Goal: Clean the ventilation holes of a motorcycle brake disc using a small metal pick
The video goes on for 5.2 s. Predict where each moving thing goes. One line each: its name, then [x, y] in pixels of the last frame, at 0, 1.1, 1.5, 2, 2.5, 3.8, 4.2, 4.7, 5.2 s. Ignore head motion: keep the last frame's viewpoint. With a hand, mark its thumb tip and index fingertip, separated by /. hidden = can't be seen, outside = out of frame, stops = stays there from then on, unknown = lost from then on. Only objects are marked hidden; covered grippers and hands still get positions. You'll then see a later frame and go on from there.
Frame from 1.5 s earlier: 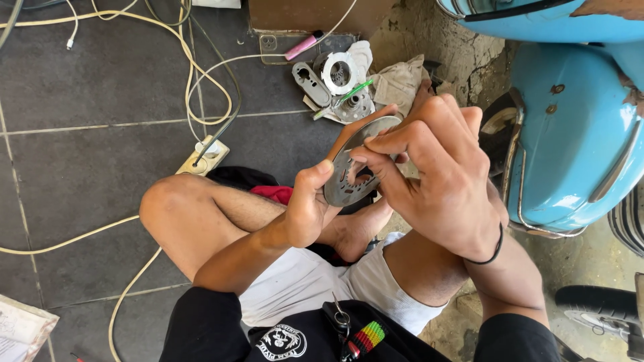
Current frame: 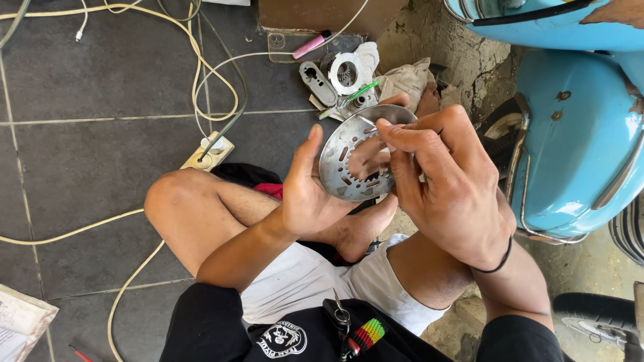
small metal pick: [371, 124] [369, 123] [366, 124] [369, 120] [360, 129] [362, 130] [344, 154] [347, 153] [350, 146]
left hand: [318, 128]/[383, 113] [318, 150]/[379, 133] [317, 152]/[367, 149] [318, 155]/[386, 118] [318, 150]/[370, 137] [317, 154]/[378, 134] [317, 148]/[376, 132] [315, 147]/[368, 141] [316, 144]/[373, 128]
right hand: [392, 141]/[387, 127] [387, 138]/[387, 139] [380, 139]/[383, 141] [385, 140]/[385, 134] [376, 146]/[377, 148] [380, 148]/[380, 144] [367, 175]/[358, 161] [370, 169]/[363, 163] [375, 159]/[369, 152]

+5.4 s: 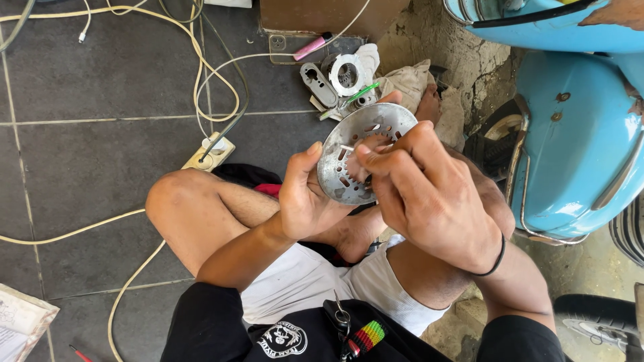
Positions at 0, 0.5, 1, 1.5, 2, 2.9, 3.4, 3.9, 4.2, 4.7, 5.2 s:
small metal pick: [351, 149] [350, 146] [347, 148] [350, 144] [353, 139] [376, 120] [369, 130] [351, 142] [354, 141] [364, 139] [368, 134]
left hand: [316, 147]/[374, 131] [318, 147]/[374, 131] [318, 148]/[369, 141] [318, 145]/[375, 131] [319, 148]/[377, 134] [317, 156]/[382, 118] [319, 158]/[376, 135] [316, 154]/[371, 148] [317, 155]/[368, 152] [321, 158]/[376, 146] [321, 161]/[379, 137]
right hand: [373, 160]/[372, 160] [372, 159]/[370, 155] [374, 162]/[370, 163] [373, 159]/[370, 153] [369, 154]/[374, 157] [392, 142]/[388, 135] [375, 143]/[384, 158] [367, 160]/[368, 155] [366, 154]/[371, 155] [374, 151]/[380, 154] [377, 150]/[382, 155]

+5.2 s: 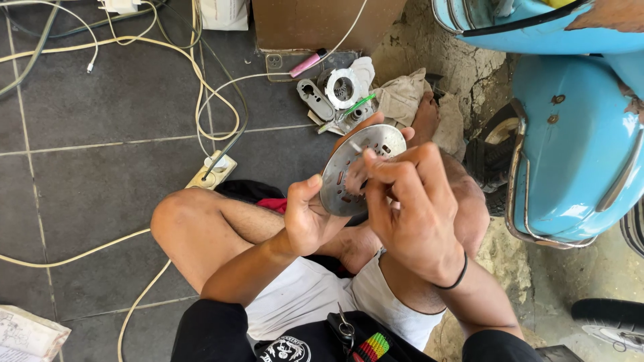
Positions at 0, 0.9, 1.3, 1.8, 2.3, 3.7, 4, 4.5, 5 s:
small metal pick: [359, 150] [349, 158] [360, 146] [351, 157] [357, 154] [366, 148] [364, 151] [357, 155] [350, 164]
left hand: [318, 176]/[373, 151] [314, 175]/[356, 181] [319, 177]/[376, 140] [315, 175]/[363, 165] [317, 176]/[373, 155] [322, 181]/[380, 122] [322, 178]/[372, 165] [320, 172]/[371, 163] [316, 168]/[366, 164]
right hand: [369, 164]/[373, 170] [360, 168]/[364, 174] [373, 162]/[375, 161] [361, 168]/[367, 170] [366, 164]/[372, 171] [376, 160]/[380, 165] [372, 165]/[377, 166] [365, 165]/[371, 172] [361, 177]/[366, 174]

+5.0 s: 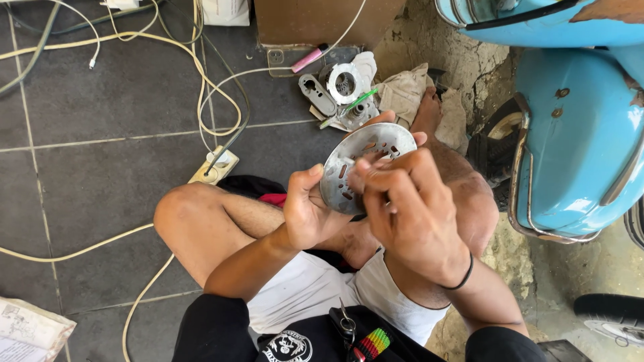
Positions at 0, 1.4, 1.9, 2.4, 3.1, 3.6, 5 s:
perforated metal disc: [368, 169] [351, 161] [356, 169] [363, 160] [368, 124] [364, 150] [378, 161]
small metal pick: [351, 162] hidden hidden hidden [359, 121] [363, 127] [360, 147]
left hand: [317, 167]/[367, 162] [297, 161]/[360, 107] [305, 165]/[365, 104] [309, 162]/[373, 96] [316, 120]/[387, 51] [311, 142]/[377, 93] [333, 158]/[396, 107]

